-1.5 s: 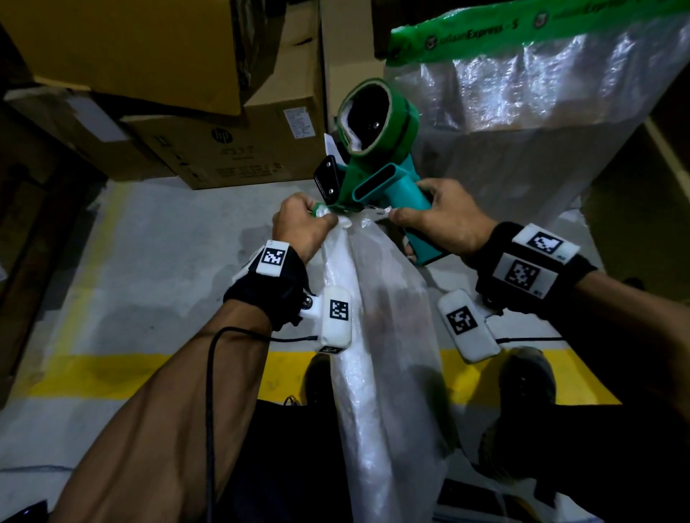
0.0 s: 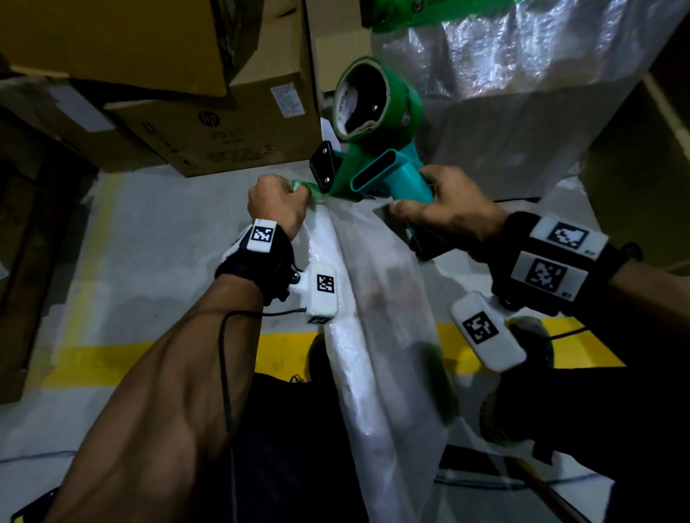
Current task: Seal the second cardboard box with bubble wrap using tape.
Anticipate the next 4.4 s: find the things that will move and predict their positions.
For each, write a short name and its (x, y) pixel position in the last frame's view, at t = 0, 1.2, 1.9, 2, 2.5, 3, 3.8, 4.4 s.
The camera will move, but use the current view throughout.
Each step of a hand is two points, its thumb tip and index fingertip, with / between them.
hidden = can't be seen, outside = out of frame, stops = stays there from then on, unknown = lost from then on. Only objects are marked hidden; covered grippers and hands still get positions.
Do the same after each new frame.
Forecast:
teal tape dispenser with green tape roll: (377, 156) (374, 197) (366, 135) (363, 139) (365, 178) (377, 202) (378, 192) (381, 181)
translucent white plastic bag package: (382, 345) (383, 361) (374, 297) (373, 300) (365, 309) (366, 304) (382, 310) (382, 307)
left hand: (300, 184)/(298, 201) (317, 189)/(312, 191) (295, 132)/(291, 138) (296, 132)/(294, 139) (280, 148)/(278, 151) (284, 167)/(294, 174) (350, 261)/(313, 256) (356, 236)/(336, 248)
right hand: (393, 199)/(403, 184) (391, 245)/(400, 223) (376, 184)/(386, 168) (374, 186)/(385, 169) (386, 224)/(395, 203) (399, 245)/(406, 229) (401, 235)/(406, 220) (403, 225)/(410, 216)

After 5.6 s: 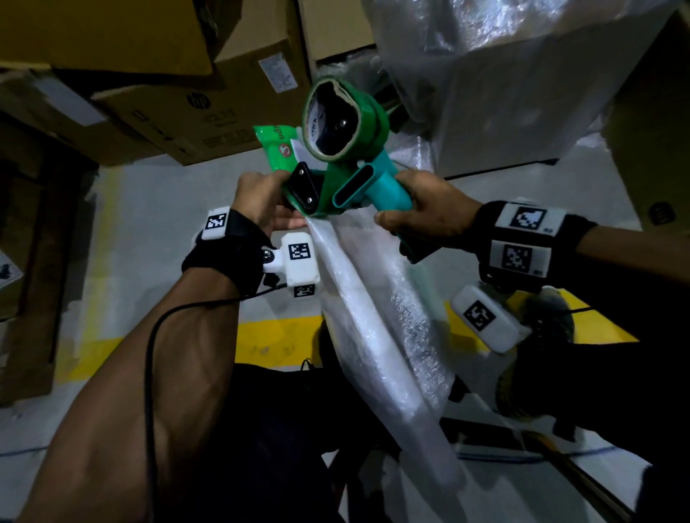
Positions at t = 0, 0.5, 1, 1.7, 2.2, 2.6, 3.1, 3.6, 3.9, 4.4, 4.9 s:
teal tape dispenser with green tape roll: (351, 168) (361, 190) (376, 214) (367, 194) (345, 149) (359, 189) (375, 219) (377, 220) (379, 201) (350, 185) (352, 178)
translucent white plastic bag package: (369, 286) (369, 292) (365, 296) (365, 286) (344, 241) (341, 251) (330, 262) (342, 269) (346, 256) (333, 246) (325, 235)
left hand: (293, 177)/(299, 188) (277, 184)/(285, 189) (285, 182)/(302, 197) (303, 199)/(306, 201) (273, 161)/(278, 158) (265, 176)/(269, 177) (268, 180)/(276, 187) (314, 217)/(321, 224) (319, 204)/(322, 208) (289, 195)/(293, 193) (283, 189)/(284, 186)
right hand: (377, 215)/(384, 201) (386, 235)/(395, 213) (405, 260)/(405, 232) (387, 252)/(397, 223) (376, 211)/(380, 191) (396, 237)/(395, 211) (416, 263)/(410, 234) (417, 268)/(415, 242) (416, 254)/(413, 228) (385, 243)/(382, 216) (388, 236)/(383, 207)

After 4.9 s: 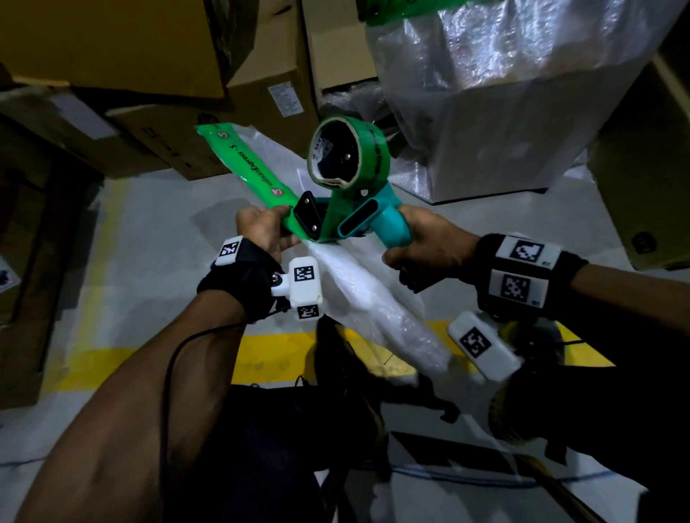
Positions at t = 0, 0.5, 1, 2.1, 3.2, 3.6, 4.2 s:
teal tape dispenser with green tape roll: (354, 201) (383, 245) (395, 255) (387, 220) (372, 221) (393, 239) (405, 245)
translucent white plastic bag package: (326, 252) (313, 253) (322, 250) (317, 226) (298, 214) (302, 214) (320, 209)
left hand: (288, 208)/(289, 205) (272, 213)/(273, 211) (306, 220)/(302, 224) (321, 228)/(326, 226) (296, 216)/(296, 210) (292, 210)/(293, 207) (334, 227)/(334, 233)
right hand: (387, 256)/(382, 228) (421, 291)/(415, 260) (433, 302)/(427, 272) (422, 275)/(419, 249) (404, 272)/(403, 241) (428, 295)/(423, 260) (437, 295)/(436, 267)

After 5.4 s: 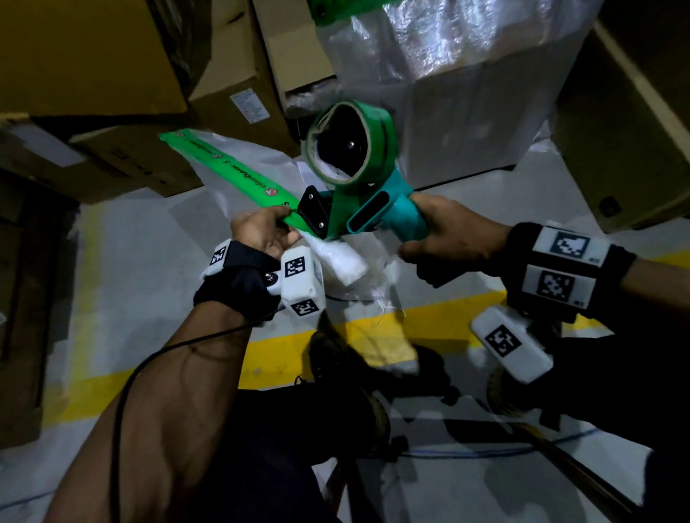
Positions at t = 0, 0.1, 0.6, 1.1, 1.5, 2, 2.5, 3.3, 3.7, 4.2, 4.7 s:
teal tape dispenser with green tape roll: (361, 194) (370, 206) (395, 224) (435, 177) (450, 174) (505, 123) (547, 134) (560, 136) (567, 145) (590, 146) (580, 180)
translucent white plastic bag package: (278, 194) (282, 200) (278, 197) (283, 206) (282, 204) (305, 201) (332, 209) (331, 209) (334, 212) (318, 211) (312, 220)
left hand: (286, 213)/(288, 217) (273, 207)/(276, 211) (300, 201)/(311, 203) (352, 213)/(334, 163) (369, 200)/(359, 174) (394, 173)/(367, 182) (445, 179)/(437, 176) (418, 192)/(431, 188) (468, 194)/(434, 178) (446, 185)/(426, 180) (442, 181)/(414, 191)
right hand: (400, 249)/(396, 220) (407, 258)/(402, 226) (433, 269)/(430, 240) (469, 240)/(463, 213) (481, 235)/(476, 208) (528, 198)/(525, 177) (578, 205)/(569, 184) (582, 200)/(572, 193) (586, 211)/(581, 204) (620, 221)/(603, 199) (583, 256)/(591, 236)

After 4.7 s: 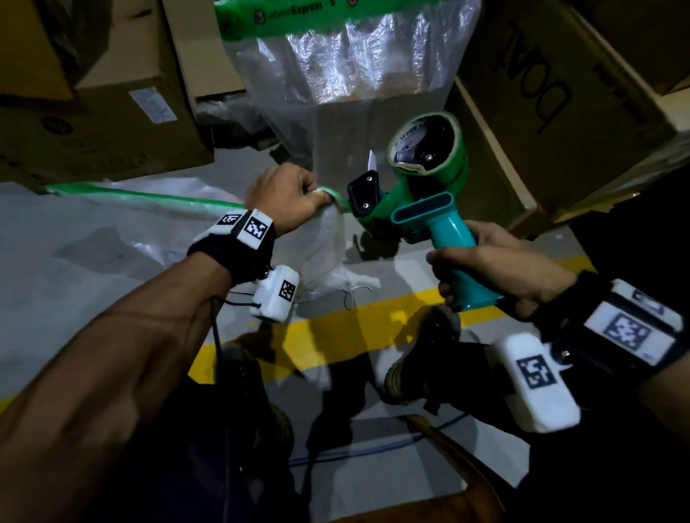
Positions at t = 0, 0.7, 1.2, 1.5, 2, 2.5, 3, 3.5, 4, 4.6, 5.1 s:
teal tape dispenser with green tape roll: (423, 196) (400, 225) (388, 218) (382, 209) (377, 200) (390, 177) (408, 129) (408, 148) (408, 150) (396, 161) (380, 196)
translucent white plastic bag package: (205, 221) (197, 226) (186, 227) (183, 219) (236, 239) (233, 232) (284, 270) (299, 283) (302, 283) (290, 287) (280, 288)
left hand: (331, 193)/(308, 200) (335, 189)/(306, 206) (322, 199)/(308, 210) (314, 212)/(314, 217) (210, 216)/(218, 187) (224, 194)/(222, 191) (285, 211)/(267, 213) (326, 159)/(308, 184) (350, 136)/(337, 155) (332, 136)/(325, 151) (326, 137)/(324, 152)
right hand: (427, 256)/(433, 241) (385, 278)/(392, 274) (369, 266)/(375, 260) (361, 258)/(366, 255) (354, 240)/(356, 242) (364, 215)/(373, 216) (388, 163)/(394, 162) (388, 186)/(391, 185) (388, 192)/(391, 191) (373, 210)/(385, 204) (358, 247)/(375, 237)

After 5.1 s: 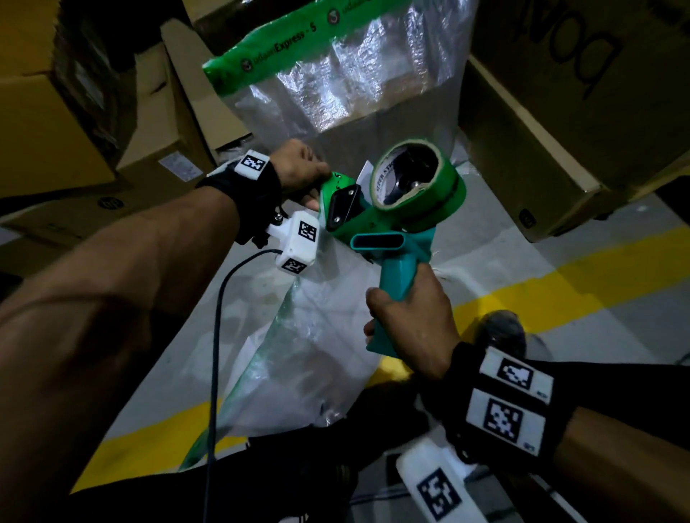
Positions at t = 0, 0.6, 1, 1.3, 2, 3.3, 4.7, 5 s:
teal tape dispenser with green tape roll: (388, 229) (377, 241) (375, 230) (378, 217) (362, 160) (323, 188) (324, 252) (316, 278)
translucent white plastic bag package: (304, 336) (301, 342) (303, 346) (303, 349) (319, 317) (353, 344) (333, 348) (322, 361)
left hand: (326, 171)/(326, 187) (339, 151)/(338, 173) (292, 292)/(286, 282) (300, 285)/(288, 294) (305, 250)/(304, 261) (306, 271)/(305, 280) (226, 219)/(220, 222) (215, 220)/(207, 225)
right hand: (373, 289)/(390, 273) (360, 300)/(377, 286) (356, 287)/(370, 277) (360, 269)/(370, 266) (353, 213)/(363, 207) (324, 238)/(333, 231) (348, 302)/(350, 272) (344, 329)/(341, 299)

